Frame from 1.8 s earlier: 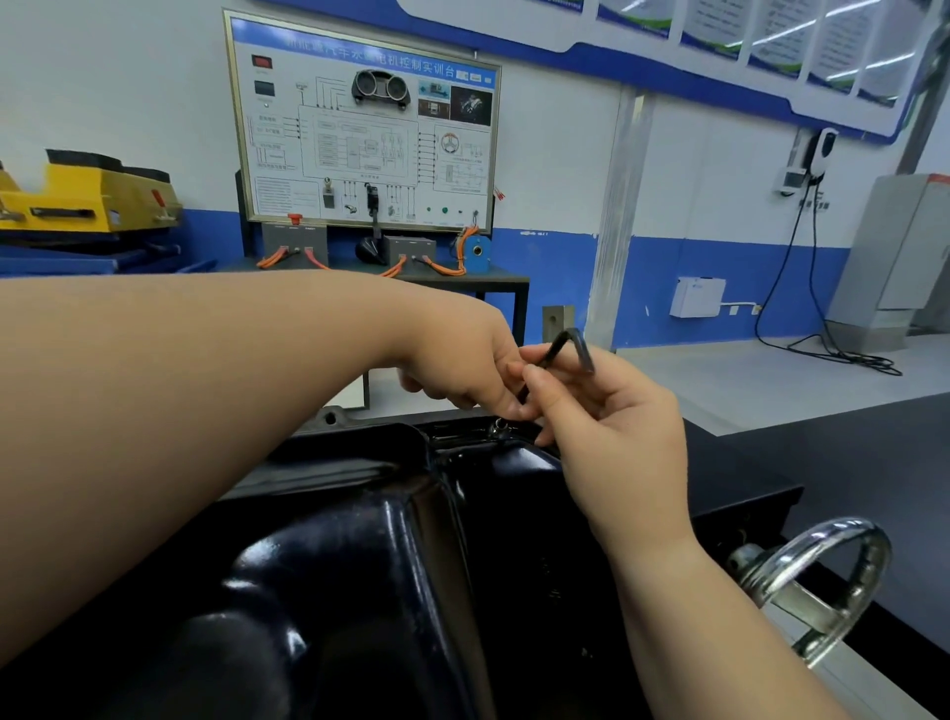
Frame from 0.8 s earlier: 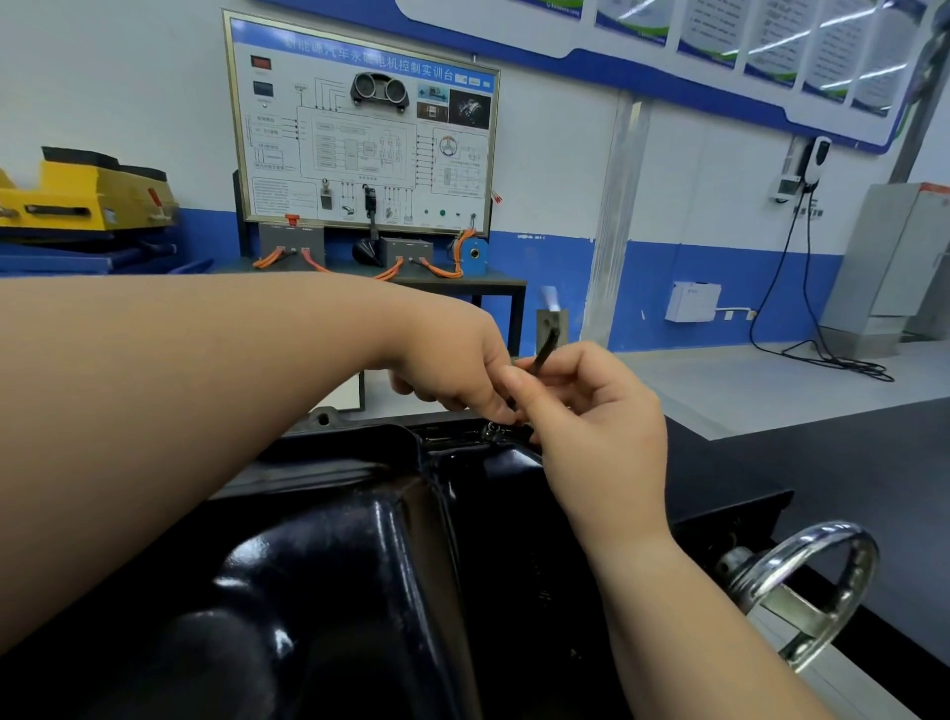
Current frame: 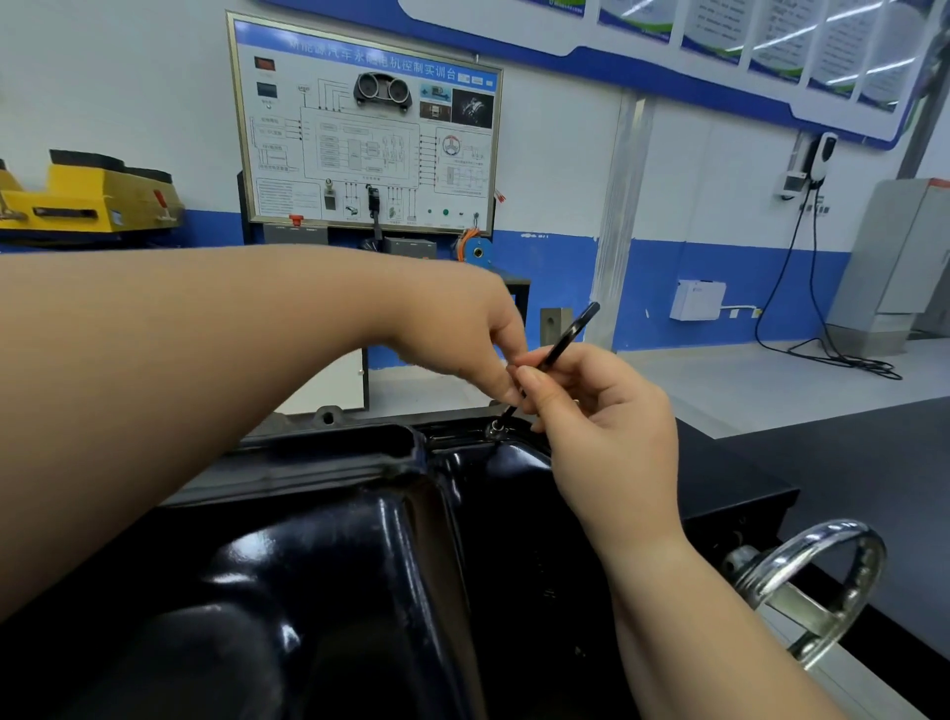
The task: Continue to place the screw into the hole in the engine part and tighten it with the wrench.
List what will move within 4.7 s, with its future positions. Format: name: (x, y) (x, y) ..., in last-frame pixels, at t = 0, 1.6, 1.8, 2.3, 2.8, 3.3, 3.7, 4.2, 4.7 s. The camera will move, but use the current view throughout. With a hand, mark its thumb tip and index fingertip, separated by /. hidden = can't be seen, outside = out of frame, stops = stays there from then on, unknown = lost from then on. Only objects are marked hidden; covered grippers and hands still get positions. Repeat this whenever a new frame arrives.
black L-shaped hex wrench: (549, 358) (583, 365) (580, 341) (448, 296) (453, 323) (439, 335) (498, 324) (578, 301) (522, 356)
silver socket screw: hidden hidden hidden hidden hidden (385, 349) (446, 324) (418, 418) (428, 436)
right hand: (518, 369)/(509, 363) (515, 375)/(512, 411) (532, 351)/(518, 388) (385, 300)/(375, 296) (392, 336)/(386, 352) (396, 335)/(392, 365) (447, 311)/(427, 336) (547, 279)/(501, 312) (550, 268)/(485, 308)

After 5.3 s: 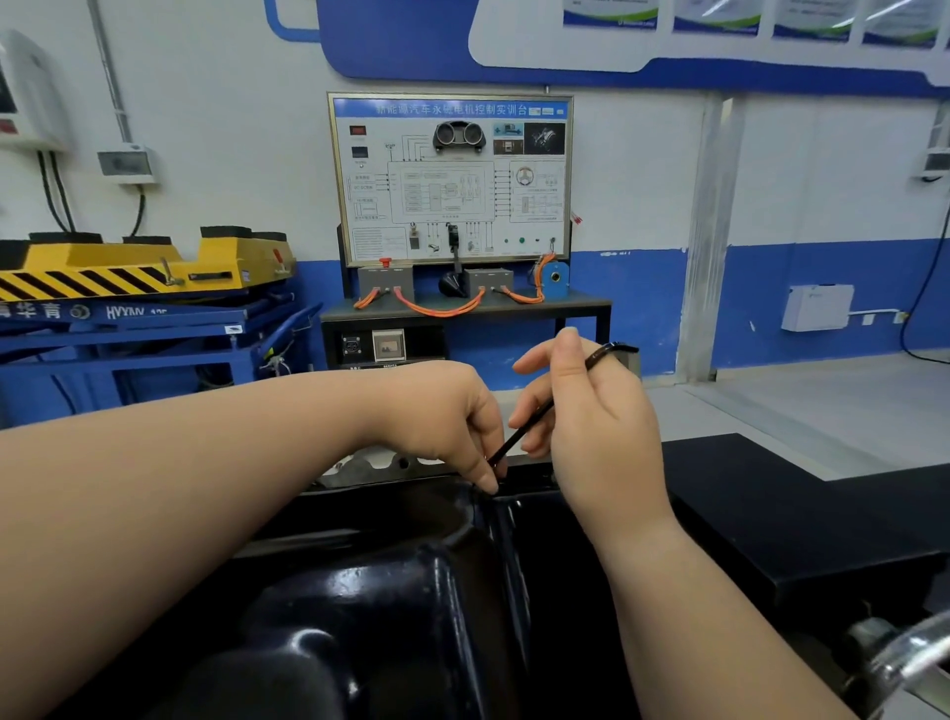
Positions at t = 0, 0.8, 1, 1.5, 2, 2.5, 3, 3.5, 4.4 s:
black L-shaped hex wrench: (546, 407) (563, 371) (555, 378) (537, 399) (520, 402) (520, 390) (517, 391) (511, 382) (521, 385)
left hand: (504, 487)/(508, 475) (500, 470)/(506, 473) (495, 475)/(500, 475) (487, 474)/(493, 473) (500, 473)/(488, 459) (504, 467)/(489, 468) (513, 472)/(494, 466) (505, 465)/(493, 466) (517, 464)/(495, 463)
right hand: (561, 325)/(514, 371) (530, 338)/(497, 383) (510, 357)/(490, 390) (504, 423)/(490, 422) (480, 423)/(470, 419) (507, 396)/(471, 381) (475, 406)/(515, 415) (491, 391)/(477, 385) (479, 398)/(504, 400)

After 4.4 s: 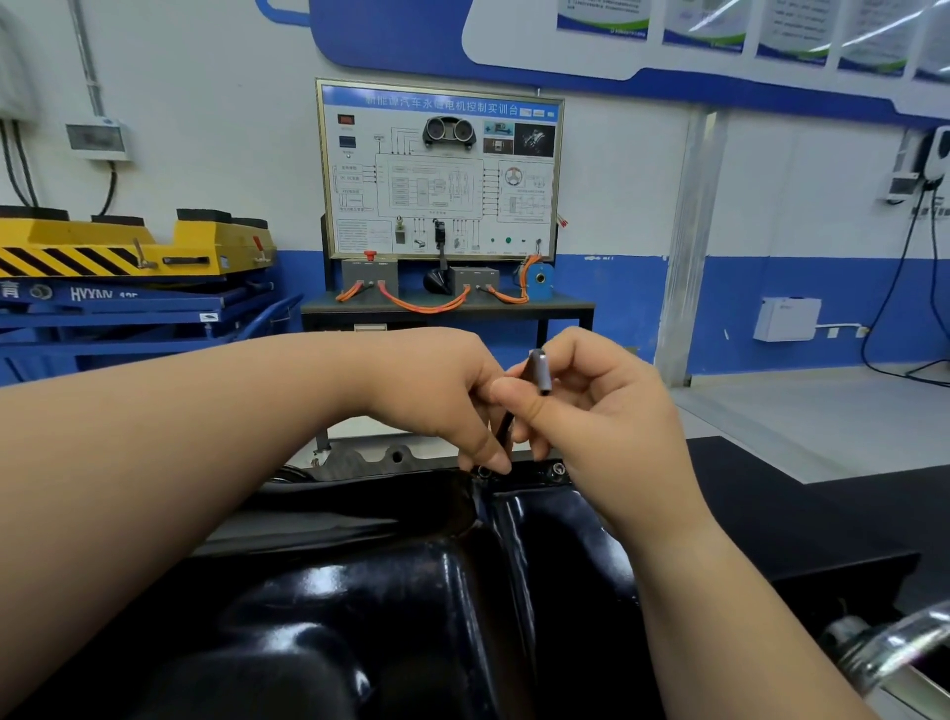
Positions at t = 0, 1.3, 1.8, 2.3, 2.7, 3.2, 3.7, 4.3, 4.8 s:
black L-shaped hex wrench: (525, 379) (511, 385) (521, 389) (514, 382) (514, 386) (518, 389) (506, 394) stops
left hand: (515, 459)/(496, 457) (512, 460)/(497, 439) (513, 461)/(500, 449) (507, 455)/(485, 435) (508, 452)/(485, 435) (518, 456)/(496, 447) (508, 455)/(490, 441) (510, 458)/(487, 445) (512, 457)/(508, 450)
right hand: (484, 390)/(511, 392) (504, 392)/(473, 371) (479, 400)/(511, 400) (491, 395)/(494, 383) (494, 394)/(469, 378) (474, 396)/(507, 406) (492, 392)/(474, 380) (497, 389)/(468, 370) (473, 391)/(512, 398)

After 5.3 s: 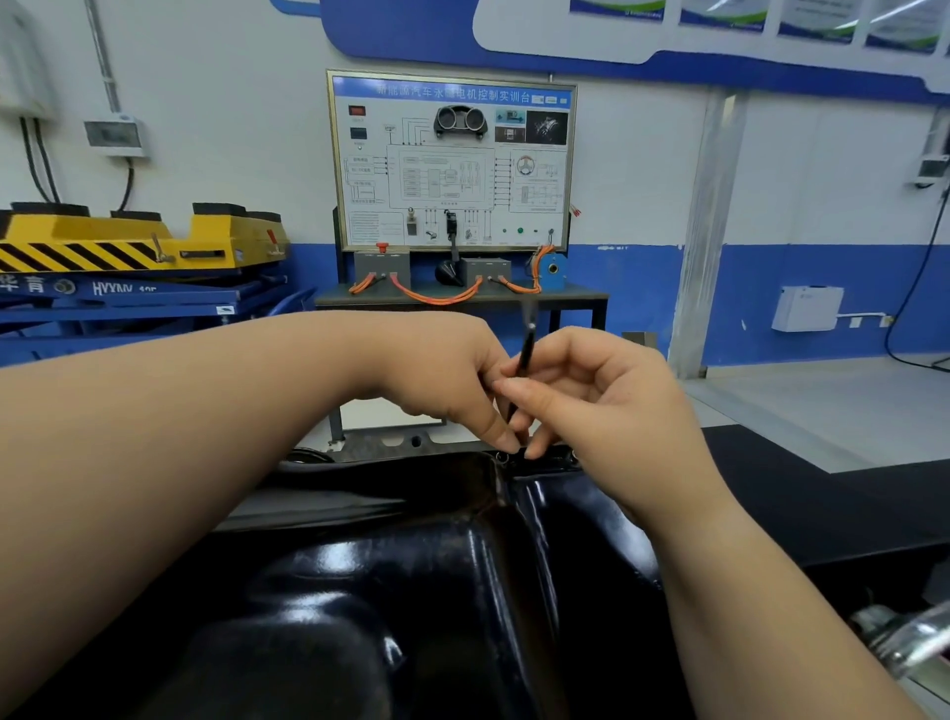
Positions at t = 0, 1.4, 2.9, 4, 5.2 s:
right hand: (499, 387)/(503, 380) (501, 401)/(491, 379) (505, 394)/(495, 382) (498, 394)/(528, 395) (509, 386)/(487, 365)

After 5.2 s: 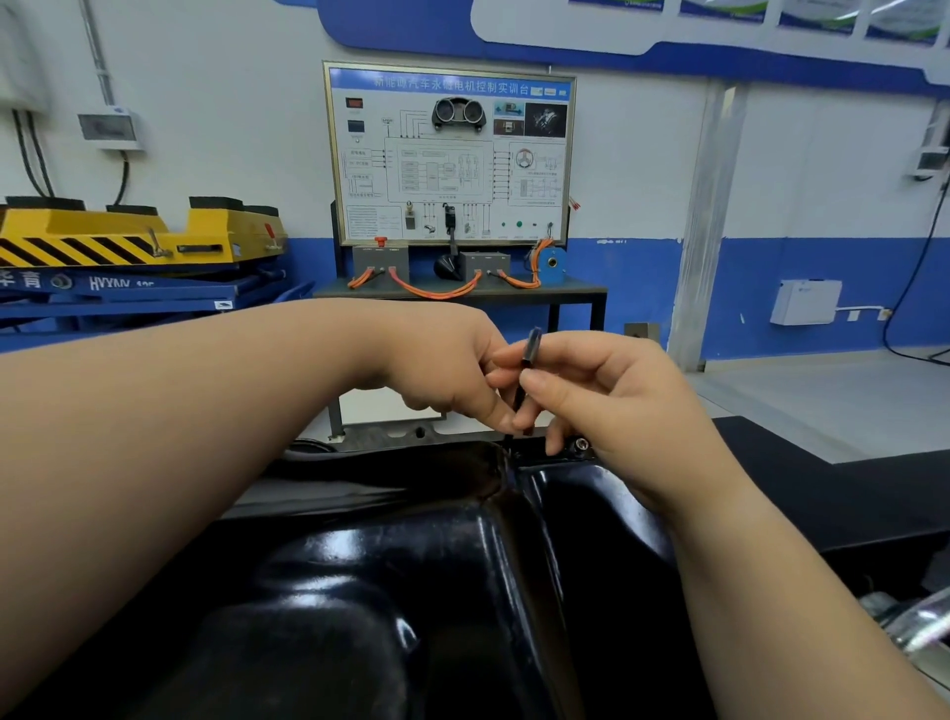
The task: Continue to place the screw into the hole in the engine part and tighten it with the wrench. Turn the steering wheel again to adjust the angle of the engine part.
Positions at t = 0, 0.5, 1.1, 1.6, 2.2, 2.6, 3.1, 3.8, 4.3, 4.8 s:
black L-shaped hex wrench: (524, 374) (534, 370) (521, 379) (526, 379) (525, 383) (530, 380) (536, 397) (535, 371) (622, 370) (923, 460)
silver socket screw: (506, 445) (506, 447) (507, 454) (507, 453) (507, 453) (512, 451) hidden hidden (514, 472) (514, 472)
left hand: (517, 431)/(489, 429) (535, 434)/(508, 437) (536, 386)/(546, 362) (560, 343)/(601, 329) (549, 352)/(572, 366) (551, 344)/(556, 360) (570, 394)/(559, 407) (567, 363)/(577, 373) (625, 290)/(611, 302) (421, 395)/(416, 411)
right hand: (515, 375)/(493, 354) (496, 378)/(520, 376) (496, 375)/(496, 368) (503, 373)/(495, 358) (597, 307)/(516, 351) (616, 322)/(521, 367) (599, 363)/(498, 396) (606, 323)/(510, 375) (603, 330)/(557, 377) (862, 453)/(851, 505)

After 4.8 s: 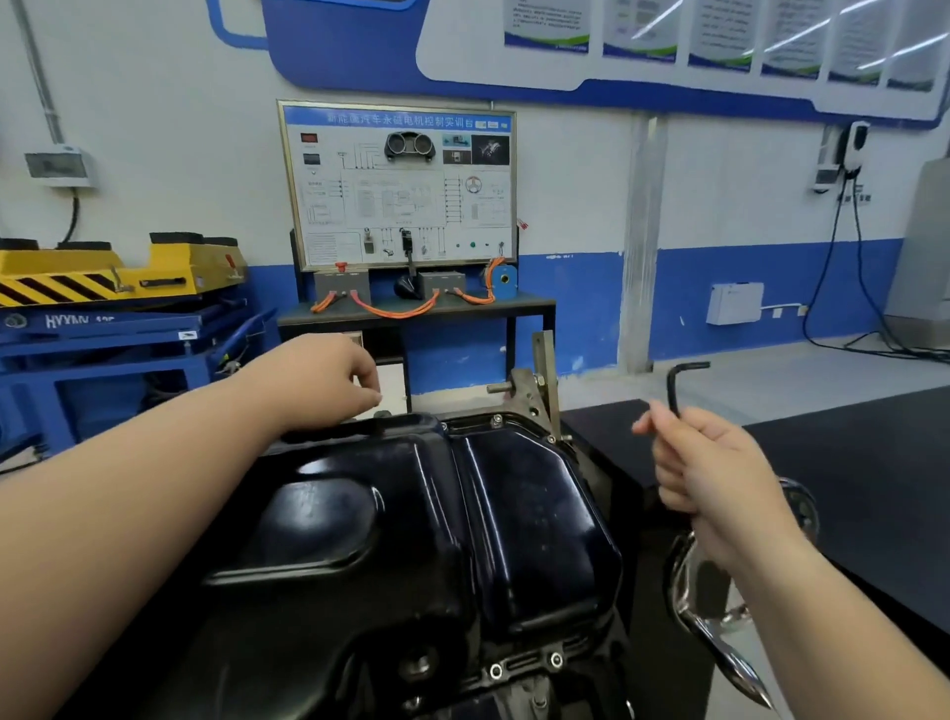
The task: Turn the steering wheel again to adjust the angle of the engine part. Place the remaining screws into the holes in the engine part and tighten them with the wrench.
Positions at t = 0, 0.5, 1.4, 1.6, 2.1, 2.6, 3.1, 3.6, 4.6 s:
black L-shaped hex wrench: (672, 404) outside hidden hidden hidden hidden (380, 353) (414, 357) (403, 407)
silver socket screw: hidden hidden hidden hidden hidden hidden (339, 368) (369, 380) (384, 451)
chrome handwheel with crank: (735, 561) (746, 557) hidden hidden hidden (704, 578) hidden hidden hidden
left hand: (383, 390)/(380, 401) (404, 398)/(400, 407) unknown
right hand: (650, 405)/(634, 432) (721, 618)/(721, 659) unknown

